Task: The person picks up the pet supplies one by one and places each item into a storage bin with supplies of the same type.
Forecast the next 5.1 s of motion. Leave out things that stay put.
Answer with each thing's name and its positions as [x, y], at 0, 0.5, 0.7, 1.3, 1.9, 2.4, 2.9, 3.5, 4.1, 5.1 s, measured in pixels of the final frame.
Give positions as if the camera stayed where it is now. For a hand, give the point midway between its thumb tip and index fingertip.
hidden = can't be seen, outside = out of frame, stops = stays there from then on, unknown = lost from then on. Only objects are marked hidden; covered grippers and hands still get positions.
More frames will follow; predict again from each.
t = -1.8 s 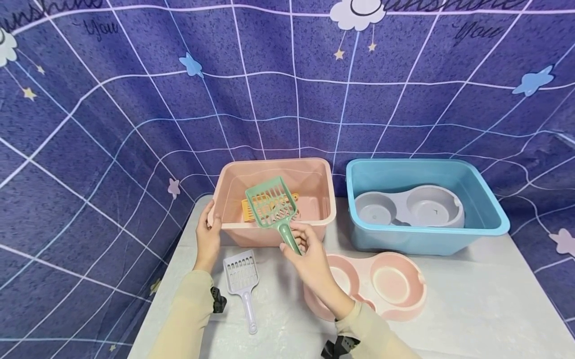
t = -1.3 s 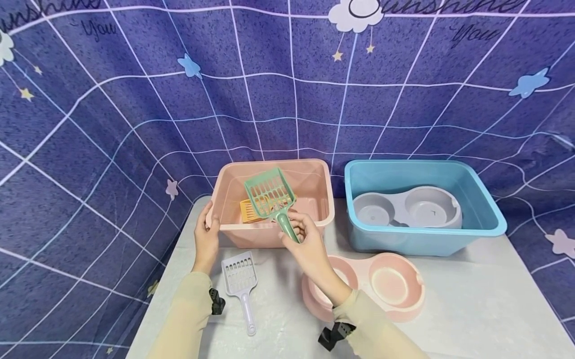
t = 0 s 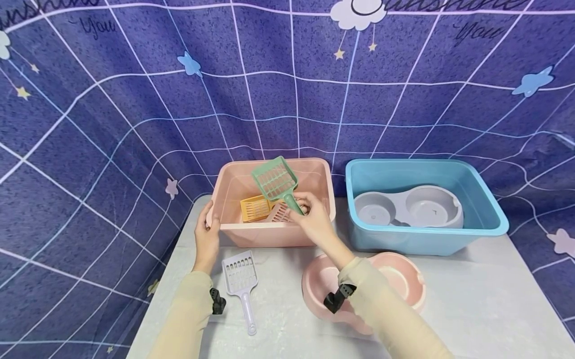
green litter scoop: [279, 185] [281, 184] [282, 183] [285, 181] [286, 185] [284, 206] [290, 208] stops
right hand: [283, 204] [285, 199] [285, 198] [288, 194] [289, 196] [290, 194] [291, 193] [284, 202] [275, 220] [261, 255]

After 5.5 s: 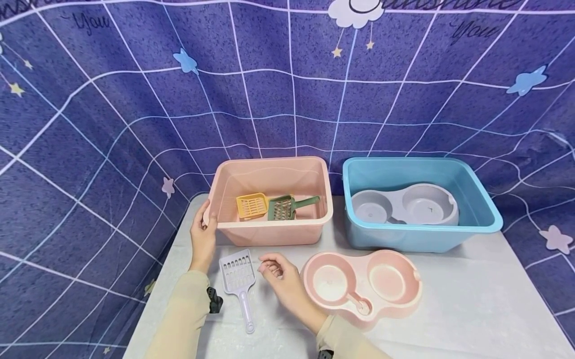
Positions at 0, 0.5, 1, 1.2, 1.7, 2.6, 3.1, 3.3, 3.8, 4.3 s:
right hand: [254, 263] [251, 273] [250, 286] [250, 288] [248, 296] [241, 300] [240, 302] stops

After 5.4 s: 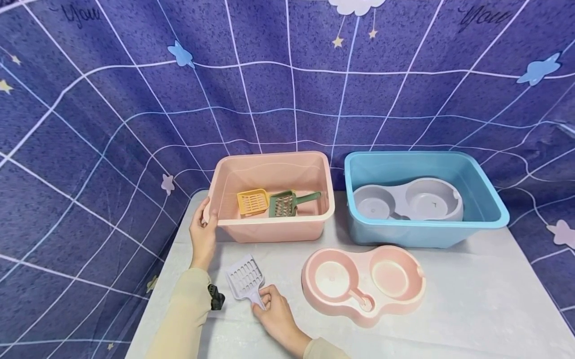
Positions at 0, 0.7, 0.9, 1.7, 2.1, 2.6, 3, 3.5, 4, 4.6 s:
pale lavender litter scoop: [248, 285] [253, 281] [255, 278] [261, 273] [263, 271] [263, 268] [266, 263] [270, 249] [270, 239] [267, 226]
right hand: [249, 301] [254, 297] [257, 296] [264, 293] [267, 290] [269, 289] [271, 282] [274, 270] [274, 260] [272, 247]

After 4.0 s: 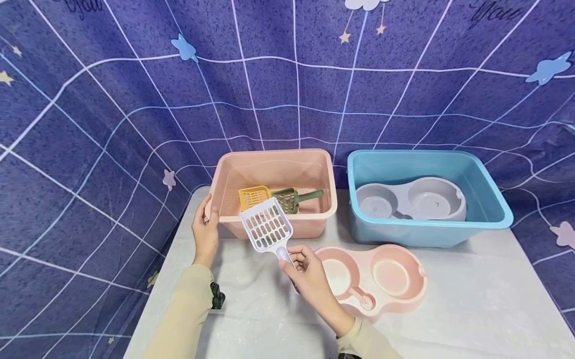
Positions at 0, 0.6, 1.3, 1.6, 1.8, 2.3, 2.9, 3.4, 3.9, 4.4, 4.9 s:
pale lavender litter scoop: [272, 236] [270, 223] [264, 210] [263, 205] [266, 200] [275, 188] [277, 181] [278, 178] [275, 180] [275, 181] [270, 205]
right hand: [276, 257] [275, 245] [266, 232] [266, 225] [270, 219] [276, 207] [280, 197] [280, 190] [278, 191] [278, 189] [283, 182]

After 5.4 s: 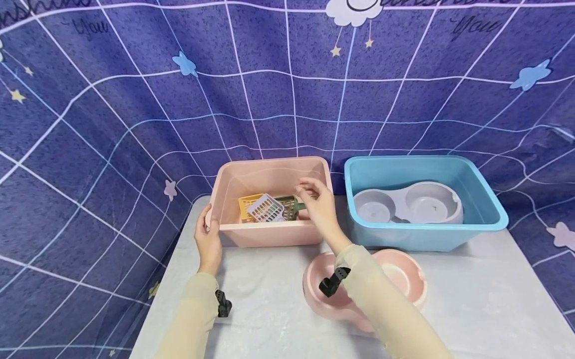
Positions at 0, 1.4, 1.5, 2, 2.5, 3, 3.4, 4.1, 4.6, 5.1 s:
right hand: [292, 184] [334, 206] [340, 209] [375, 217] [412, 222] [444, 227] [469, 225] [502, 222] [515, 215] [505, 212]

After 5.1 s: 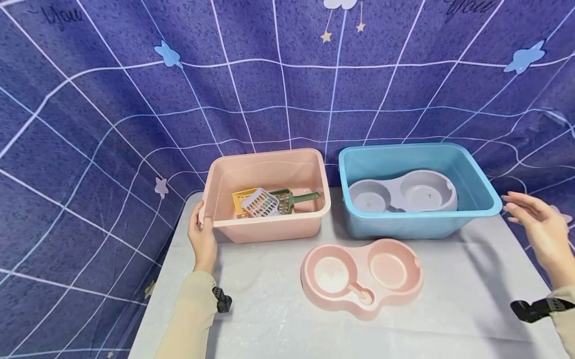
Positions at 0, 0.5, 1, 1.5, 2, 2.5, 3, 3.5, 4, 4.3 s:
left hand: [199, 208] [199, 208] [199, 208] [198, 206] [192, 206] [191, 216] [196, 233] [217, 243] [242, 252] [255, 255]
right hand: [499, 199] [487, 193] [482, 188] stops

